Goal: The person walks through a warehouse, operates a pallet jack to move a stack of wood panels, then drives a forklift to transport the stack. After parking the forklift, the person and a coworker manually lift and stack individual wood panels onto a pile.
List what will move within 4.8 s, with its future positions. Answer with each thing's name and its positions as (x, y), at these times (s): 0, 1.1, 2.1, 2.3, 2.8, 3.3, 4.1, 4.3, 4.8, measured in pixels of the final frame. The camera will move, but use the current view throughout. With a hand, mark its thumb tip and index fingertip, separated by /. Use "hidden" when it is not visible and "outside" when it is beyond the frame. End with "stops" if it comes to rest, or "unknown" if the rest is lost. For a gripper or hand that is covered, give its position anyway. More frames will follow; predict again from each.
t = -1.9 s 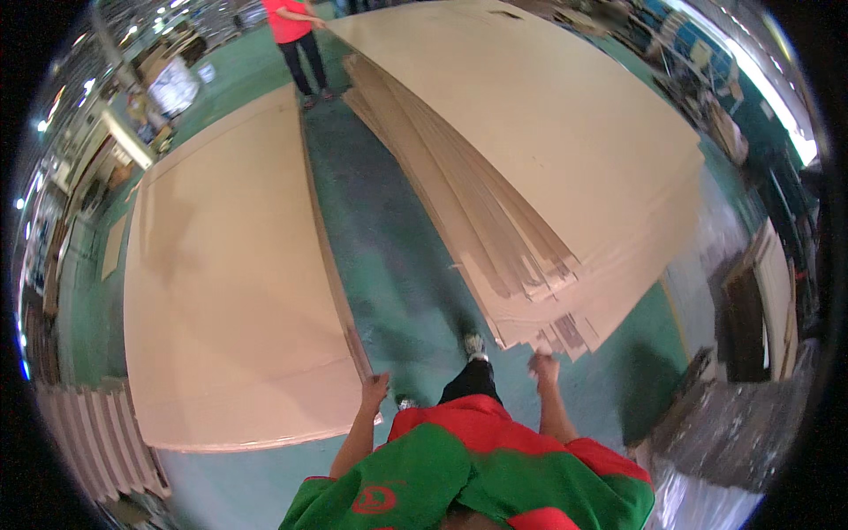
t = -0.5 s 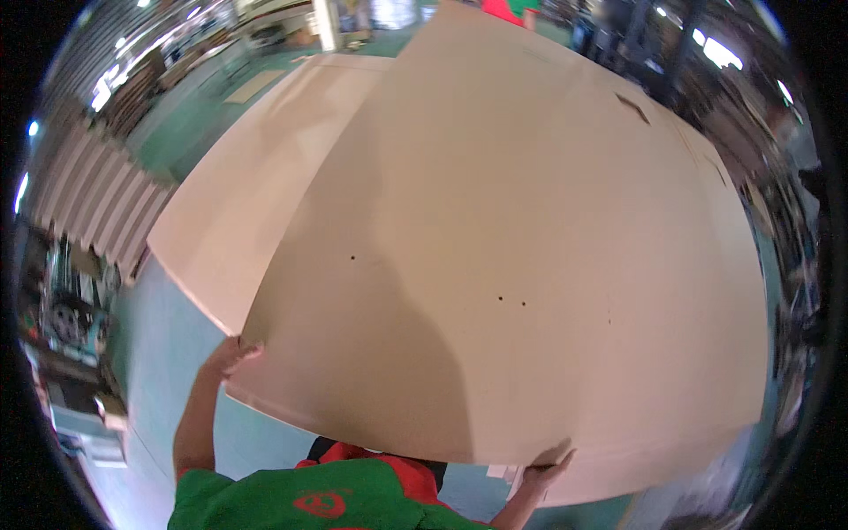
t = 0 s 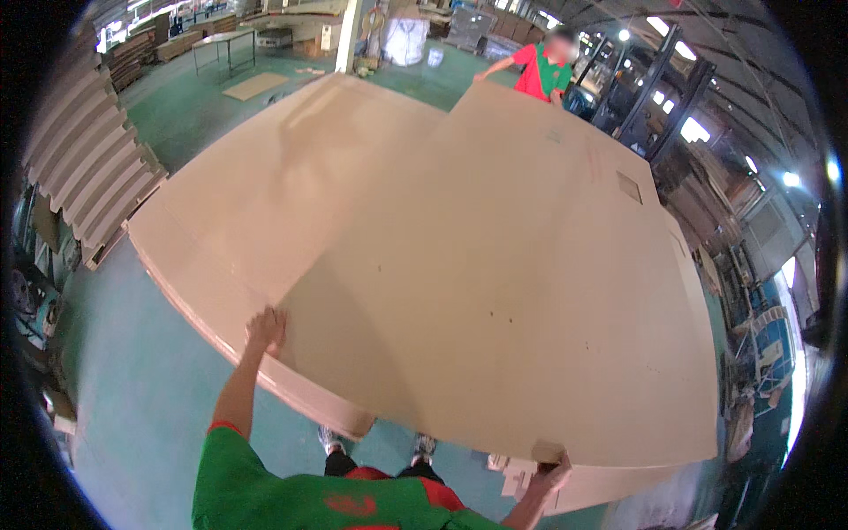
large tan cardboard sheet: (504, 258) (440, 192) (298, 266) (288, 251) (322, 225) (337, 232) (505, 250) stops
large tan cardboard sheet: hidden hidden hidden (451, 246) (451, 246) (451, 246) (451, 246) (659, 352) (652, 324)
left hand: (282, 310)/(269, 313) (383, 378)/(416, 381) (342, 396)/(355, 401) (337, 401)/(348, 402) (352, 406)/(361, 418) (328, 426)/(335, 442) (563, 391)/(547, 395) (596, 412)/(586, 409) (590, 413)/(583, 421)
right hand: (569, 450)/(562, 445) (232, 367)/(227, 243) (365, 382)/(377, 371) (362, 370)/(363, 372) (363, 366)/(369, 367) (367, 365)/(366, 372) (574, 466)/(562, 465) (601, 464)/(589, 463) (589, 452)/(582, 454)

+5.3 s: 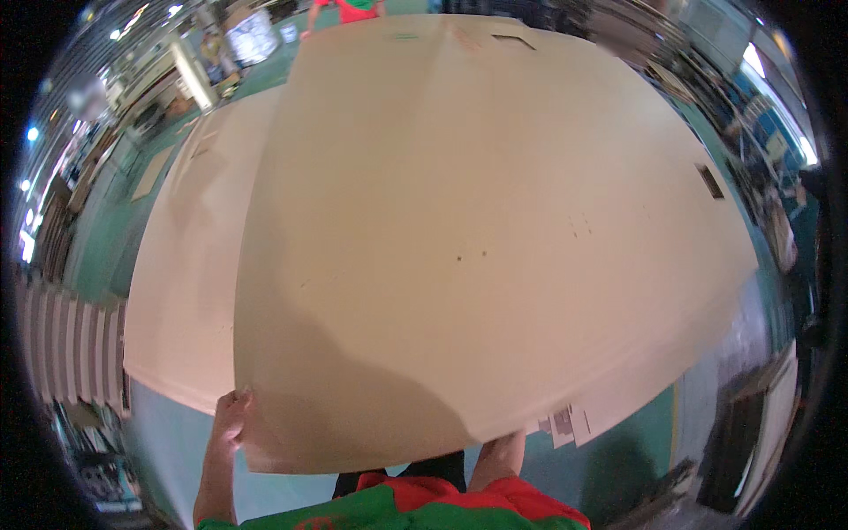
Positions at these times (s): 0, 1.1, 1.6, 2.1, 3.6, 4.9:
large tan cardboard sheet: (457, 212) (221, 200) (167, 276) (210, 327) (259, 276) (247, 248)
large tan cardboard sheet with square cutout: hidden hidden hidden (285, 254) (285, 254) (515, 215)
left hand: (251, 390)/(258, 397) (309, 382)/(323, 371) (328, 403)/(344, 389) (353, 404)/(364, 404) (303, 419)/(304, 429) (446, 411)/(447, 411)
right hand: (560, 382)/(537, 360) (96, 319)/(106, 271) (155, 365)/(143, 344) (302, 397)/(290, 379) (361, 409)/(378, 403) (452, 447)/(447, 447)

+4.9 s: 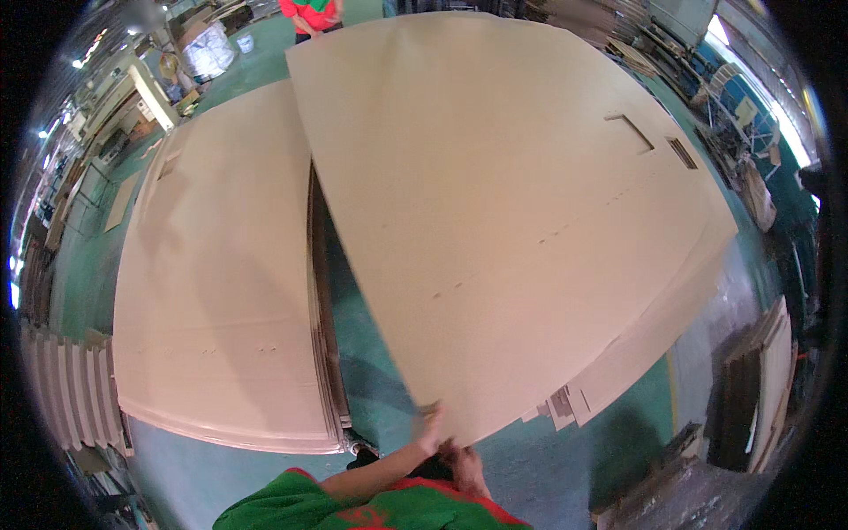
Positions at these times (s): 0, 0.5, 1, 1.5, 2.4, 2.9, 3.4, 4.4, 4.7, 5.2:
large tan cardboard sheet with square cutout: (490, 199) (325, 244) (228, 289) (176, 312) (216, 320) (221, 308) (237, 246) stops
large tan cardboard sheet with square cutout: hidden hidden hidden (387, 178) (387, 178) (387, 178) (387, 178) (591, 202) (551, 212) (393, 234)
left hand: (443, 408)/(445, 407) (223, 445)/(239, 455) (202, 463)/(193, 474) (201, 435)/(208, 427) (293, 417)/(285, 437) (292, 417)/(295, 430) (284, 426)/(283, 440) (493, 362)/(493, 364) (497, 377)/(501, 381) (230, 424)/(237, 417)
right hand: (455, 444)/(451, 443) (480, 411)/(468, 403) (342, 367)/(332, 364) (293, 482)/(301, 490) (311, 379)/(338, 363) (320, 375)/(339, 365) (475, 378)/(480, 378) (607, 347)/(596, 359) (519, 389)/(512, 395) (482, 379)/(474, 380)

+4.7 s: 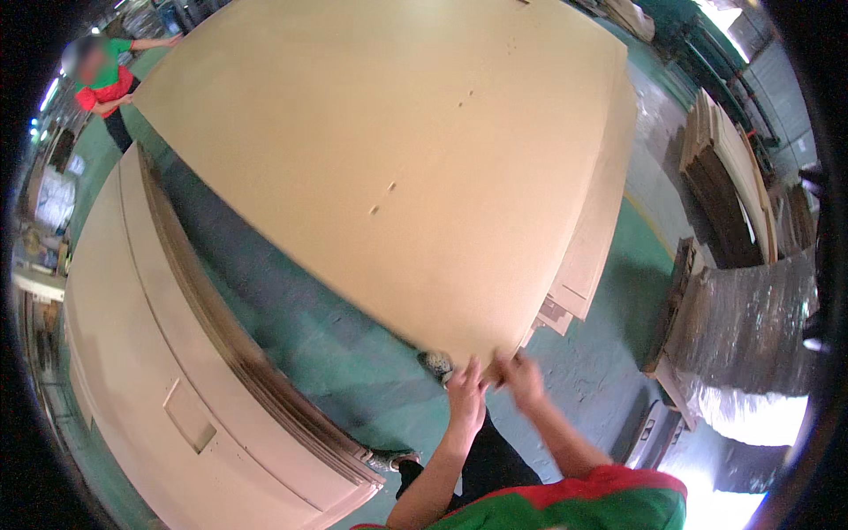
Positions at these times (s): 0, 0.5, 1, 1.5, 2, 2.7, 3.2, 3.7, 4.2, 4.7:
large tan cardboard sheet with square cutout: (398, 132) (234, 299) (205, 412) (206, 490) (211, 492) (208, 482) (205, 452) (179, 388) stops
large tan cardboard sheet with square cutout: hidden hidden hidden (164, 387) (164, 387) (164, 387) (164, 387) (164, 387) (452, 125) (446, 127)
left hand: (467, 361)/(475, 355) outside outside/(311, 521) outside (346, 505)/(357, 504) (335, 496)/(346, 497) (347, 489)/(355, 487) (351, 469)/(345, 478) (500, 289)/(497, 288) (550, 283)/(550, 300)
right hand: (501, 353)/(497, 360) (452, 374)/(444, 374) outside/(369, 528) (378, 351)/(390, 344) (336, 455)/(350, 447) (323, 454)/(337, 432) (333, 457)/(339, 441) (530, 299)/(555, 285) (535, 264)/(543, 235) (582, 296)/(580, 273)

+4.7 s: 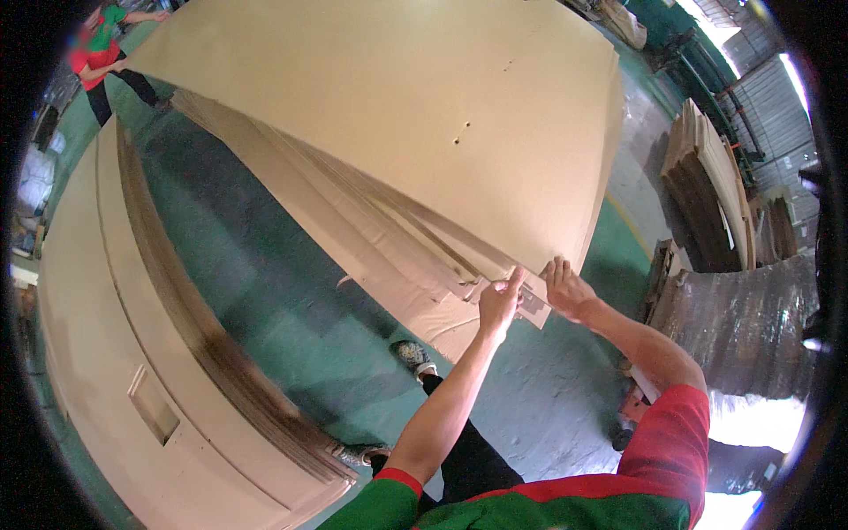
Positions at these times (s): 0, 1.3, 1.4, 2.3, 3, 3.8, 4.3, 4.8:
large tan cardboard sheet with square cutout: (411, 93) (193, 383) (185, 392) (198, 439) (192, 464) (186, 458) (135, 370) (135, 370)
large tan cardboard sheet with square cutout: hidden (138, 311) (138, 311) (138, 311) (138, 311) (138, 311) (138, 311) (446, 87)
left hand: (520, 271)/(519, 290) (337, 512)/(346, 496) (328, 508)/(336, 494) (323, 510)/(340, 501) (302, 496)/(317, 494) (302, 486)/(310, 486) (310, 492)/(324, 501) (414, 307)/(413, 309)
right hand: (554, 288)/(553, 263) outside outside (338, 396)/(347, 390) (301, 465)/(318, 457) (297, 459)/(307, 436) (373, 395)/(378, 380) (523, 234)/(514, 256)

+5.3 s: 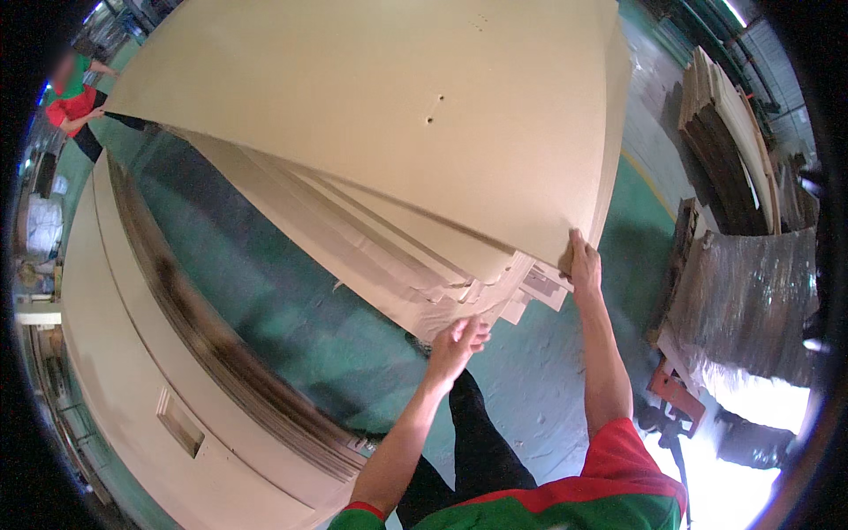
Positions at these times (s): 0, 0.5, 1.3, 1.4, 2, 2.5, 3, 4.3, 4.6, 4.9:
large tan cardboard sheet with square cutout: (384, 86) (234, 289) (192, 492) (197, 491) (209, 435) (220, 417) (227, 481) (194, 450) (177, 408) hidden
left hand: (475, 318)/(482, 323) (313, 497)/(326, 496) (356, 497)/(357, 480) (344, 484)/(342, 467) (322, 492)/(331, 497) (317, 489)/(333, 485) (336, 492)/(353, 488) (326, 491)/(330, 484) (316, 459)/(311, 459) (395, 309)/(401, 304)
right hand: (575, 231)/(565, 251) (497, 401)/(463, 397) (302, 497)/(310, 499) (289, 508)/(298, 511) (254, 346)/(255, 323) (327, 300)/(324, 282) (336, 448)/(346, 436) (325, 466)/(328, 451) (416, 368)/(421, 367) (474, 278)/(463, 291)

